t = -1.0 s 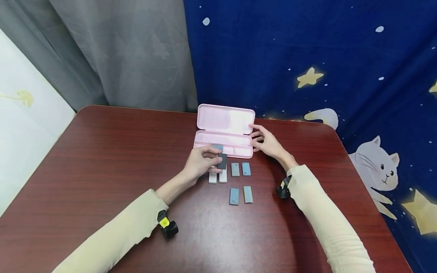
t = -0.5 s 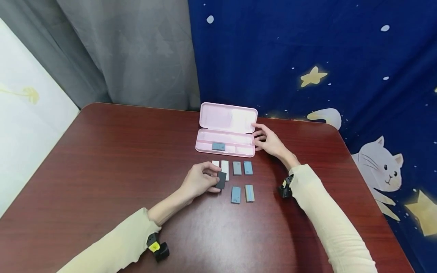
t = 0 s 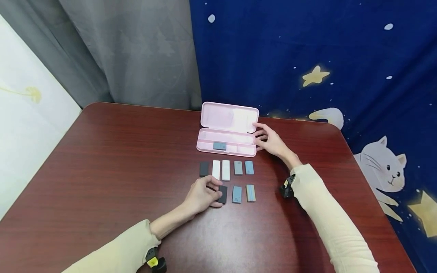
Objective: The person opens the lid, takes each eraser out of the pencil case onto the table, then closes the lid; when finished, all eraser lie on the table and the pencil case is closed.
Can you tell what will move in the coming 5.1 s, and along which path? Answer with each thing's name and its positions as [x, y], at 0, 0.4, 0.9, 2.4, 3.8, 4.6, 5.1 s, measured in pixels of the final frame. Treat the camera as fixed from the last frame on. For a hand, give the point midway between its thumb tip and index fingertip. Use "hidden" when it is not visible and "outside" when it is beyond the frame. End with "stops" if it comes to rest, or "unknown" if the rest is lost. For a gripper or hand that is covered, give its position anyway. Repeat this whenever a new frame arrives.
left hand: [219, 190] [220, 194] [219, 194] [218, 193] [218, 137] [220, 144] [220, 145]

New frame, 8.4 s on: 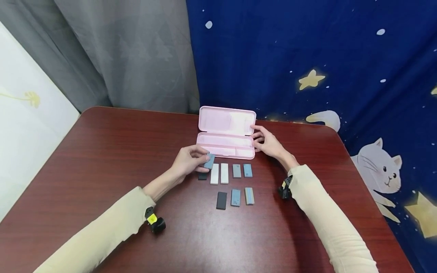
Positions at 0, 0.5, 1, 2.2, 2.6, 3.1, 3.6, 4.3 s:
blue-gray eraser: [209, 161] [205, 188] [205, 198] stops
left hand: [205, 156] [200, 184] [201, 194] [190, 168] [190, 143] [194, 129] stops

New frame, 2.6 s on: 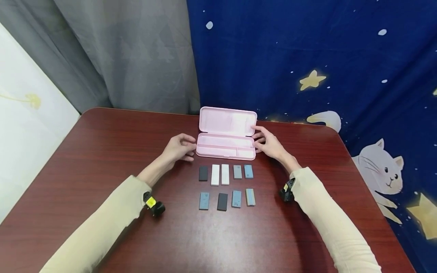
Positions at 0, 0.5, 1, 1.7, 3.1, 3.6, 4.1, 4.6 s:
pink pencil case: [227, 135] [227, 135] [226, 135] [227, 138] [226, 145] [227, 146] hidden hidden
left hand: [191, 144] [195, 130] [196, 131] [195, 131] [203, 138] [215, 136] unknown
right hand: [249, 135] [253, 130] [250, 133] [249, 135] [243, 141] [235, 140] unknown

